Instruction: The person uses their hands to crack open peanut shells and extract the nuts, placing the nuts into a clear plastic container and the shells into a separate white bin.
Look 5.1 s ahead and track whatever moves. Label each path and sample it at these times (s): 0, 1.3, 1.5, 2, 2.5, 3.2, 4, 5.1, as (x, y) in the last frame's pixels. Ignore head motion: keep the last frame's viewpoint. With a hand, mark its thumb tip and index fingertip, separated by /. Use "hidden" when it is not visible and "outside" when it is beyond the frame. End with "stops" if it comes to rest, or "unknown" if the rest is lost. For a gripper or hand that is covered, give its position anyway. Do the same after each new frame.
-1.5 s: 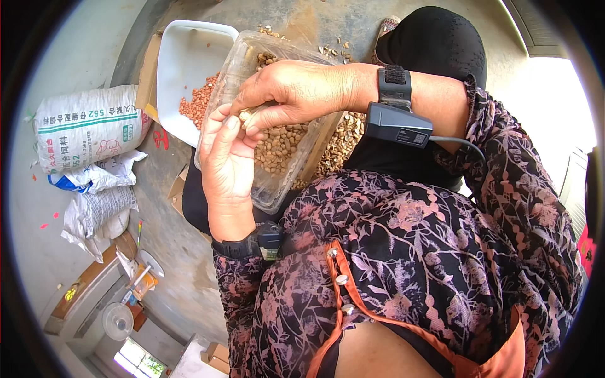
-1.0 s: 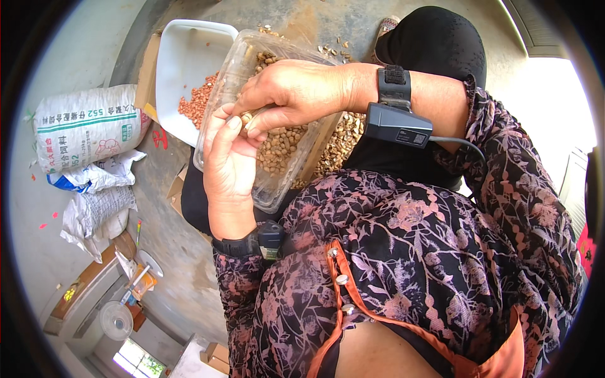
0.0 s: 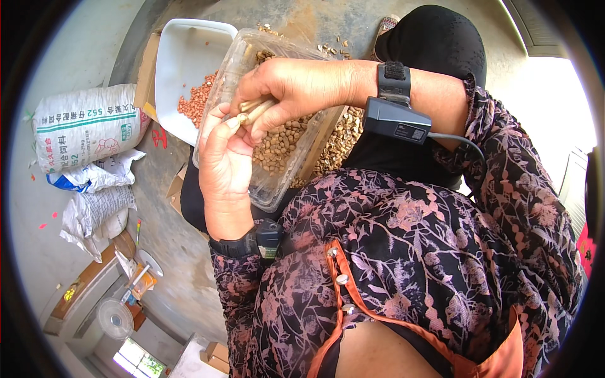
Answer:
bamboo peanut-cracking tongs: (267, 104) (255, 96) (263, 71) (299, 97) (316, 41) (303, 52) (266, 97) (264, 109)
peanut pod: (242, 118) (237, 123) (229, 93) (284, 135) hidden hidden hidden hidden
left hand: (229, 114)/(230, 102) (247, 127)/(248, 113) (241, 137)/(243, 107) (214, 126)/(215, 110) (177, 99)/(175, 90) (273, 99)/(270, 93) (231, 122)/(228, 109) (233, 113)/(238, 114)
right hand: (258, 139)/(240, 117) (231, 123)/(228, 119) (231, 93)/(240, 97) (283, 134)/(284, 133) (271, 23)/(276, 43) (261, 27)/(257, 56) (254, 125)/(236, 109) (257, 132)/(232, 110)

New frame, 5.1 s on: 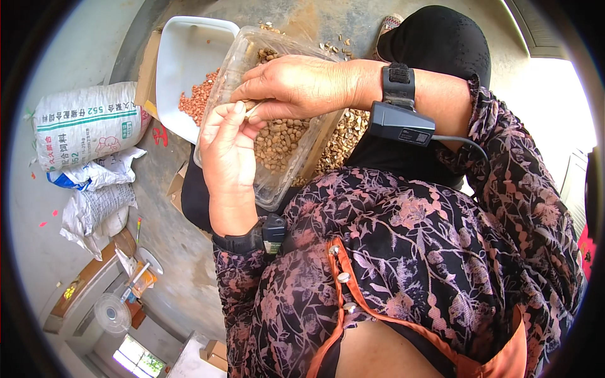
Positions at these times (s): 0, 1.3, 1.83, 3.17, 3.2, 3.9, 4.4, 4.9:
bamboo peanut-cracking tongs: (265, 101) (266, 96) (262, 101) (269, 107) (269, 107) (270, 96) (267, 94) (264, 86)
left hand: (233, 105)/(238, 107) (236, 103)/(233, 86) (239, 105)/(238, 90) (241, 117)/(236, 99) (241, 116)/(236, 99) (239, 111)/(237, 98) (237, 115)/(240, 100) (233, 102)/(247, 108)
right hand: (257, 125)/(232, 103) (256, 121)/(227, 100) (256, 117)/(235, 101) (263, 127)/(247, 109) (263, 127)/(247, 109) (257, 121)/(249, 104) (250, 119)/(251, 109) (247, 111)/(243, 100)

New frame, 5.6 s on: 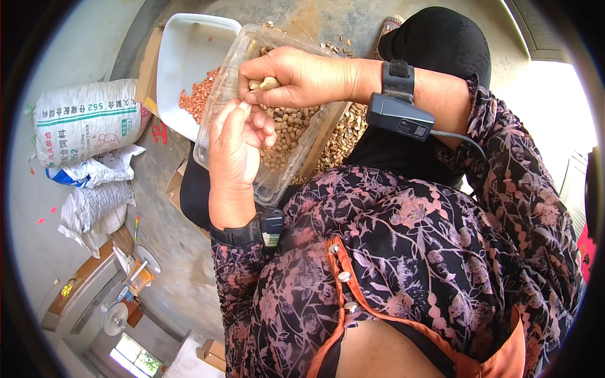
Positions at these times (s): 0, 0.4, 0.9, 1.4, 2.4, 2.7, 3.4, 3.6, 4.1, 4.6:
bamboo peanut-cracking tongs: (271, 83) (273, 84) (276, 78) (275, 96) (265, 66) (264, 60) (278, 66) (276, 63) (267, 58) (264, 71)
peanut pod: (246, 102) (250, 104) (254, 94) (259, 104) (238, 92) (235, 91) (249, 92) (246, 92) (237, 92) (242, 98)
left hand: (243, 101)/(256, 103) (248, 104)/(260, 109) (251, 96)/(264, 110) (259, 106)/(269, 113) (235, 96)/(251, 100) (233, 89)/(250, 91) (243, 93)/(261, 102) (235, 92)/(251, 104) (224, 91)/(243, 100) (241, 96)/(249, 86)
right hand: (253, 102)/(252, 98) (262, 100)/(257, 99) (263, 97)/(256, 94) (266, 106)/(263, 102) (237, 89)/(239, 94) (233, 88)/(238, 93) (246, 87)/(251, 95) (244, 83)/(247, 92) (240, 91)/(237, 93) (242, 96)/(243, 90)

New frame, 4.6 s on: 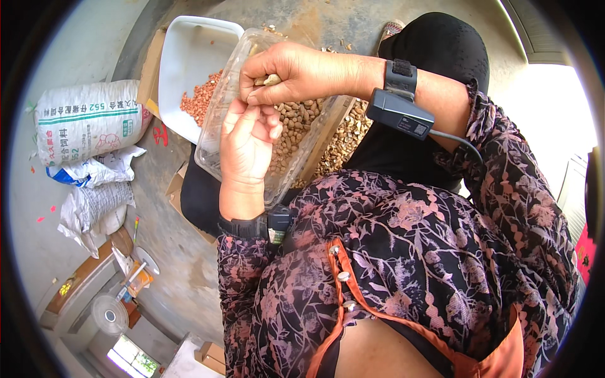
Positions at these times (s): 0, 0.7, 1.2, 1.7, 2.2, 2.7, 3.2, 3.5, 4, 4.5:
bamboo peanut-cracking tongs: (273, 80) (271, 79) (284, 84) (283, 82) (278, 75) (268, 83) (308, 72) (335, 94) (341, 55) (339, 44)
peanut pod: (251, 104) (249, 99) (264, 107) (263, 110) (252, 105) (247, 113) (264, 84) (312, 130) hidden hidden
left hand: (251, 102)/(258, 93) (239, 99)/(254, 88) (260, 105)/(268, 92) (256, 110)/(264, 97) (244, 109)/(253, 95) (243, 113)/(249, 102) (217, 109)/(223, 103) (171, 99)/(170, 90) (317, 114)/(325, 108) (273, 82)/(271, 76)
right hand: (252, 103)/(253, 97) (253, 102)/(255, 93) (269, 105)/(268, 98) (264, 109)/(263, 105) (255, 104)/(247, 103) (249, 112)/(241, 110) (266, 88)/(266, 90) (310, 123)/(301, 122) (297, 46)/(289, 51) (297, 25)/(290, 28)

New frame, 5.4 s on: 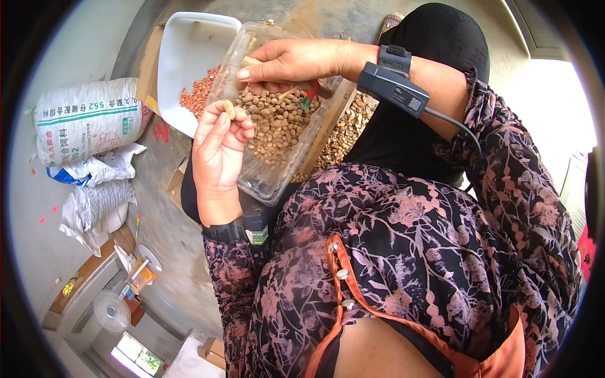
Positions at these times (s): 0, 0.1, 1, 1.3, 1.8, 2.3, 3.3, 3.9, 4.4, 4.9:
bamboo peanut-cracking tongs: (286, 79) (284, 82) (265, 110) (263, 107) (262, 108) (266, 103) (261, 112) (268, 118) (260, 112) (257, 105)
peanut pod: (229, 110) (230, 113) (241, 125) (240, 124) (242, 123) (245, 117) (245, 125) (254, 128) (242, 127) (237, 125)
left hand: (223, 116)/(229, 104) (220, 120)/(227, 108) (231, 133)/(233, 123) (229, 133)/(232, 119) (232, 126)/(235, 119) (237, 125)/(236, 117) (237, 129)/(228, 125) (241, 125)/(241, 116) (230, 125)/(235, 116) (228, 122)/(238, 115)
right hand: (236, 79)/(254, 93) (236, 80)/(253, 95) (257, 143)/(235, 124) (254, 138)/(235, 119) (255, 138)/(237, 120) (257, 132)/(241, 115) (253, 139)/(243, 125) (264, 141)/(259, 125) (256, 142)/(243, 121) (247, 134)/(244, 121)

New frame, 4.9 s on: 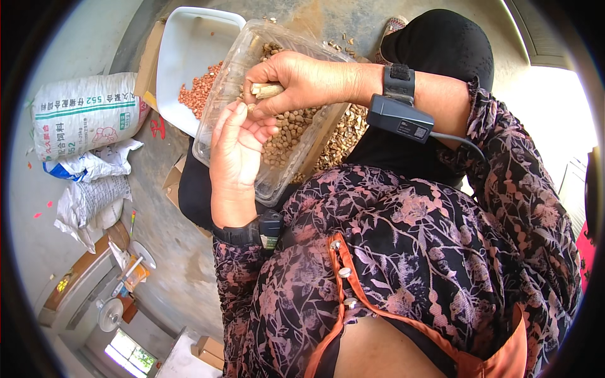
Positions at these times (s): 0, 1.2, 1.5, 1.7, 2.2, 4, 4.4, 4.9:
bamboo peanut-cracking tongs: (271, 90) (258, 121) (238, 140) (227, 150) (222, 138) (227, 124) (223, 130) (215, 145)
peanut pod: (249, 109) (243, 138) (225, 154) (216, 164) (216, 169) (211, 142) (208, 148) (202, 158)
left hand: (239, 105)/(250, 100) (233, 135)/(247, 124) (219, 151)/(230, 143) (208, 162)/(222, 150) (202, 172)/(212, 161) (206, 143)/(214, 149) (202, 148)/(215, 148) (195, 155)/(217, 151)
right hand: (259, 118)/(256, 105) (250, 146)/(244, 135) (232, 163)/(225, 149) (221, 173)/(214, 161) (209, 163)/(211, 157) (215, 147)/(210, 140) (206, 156)/(202, 150) (200, 169)/(198, 166)

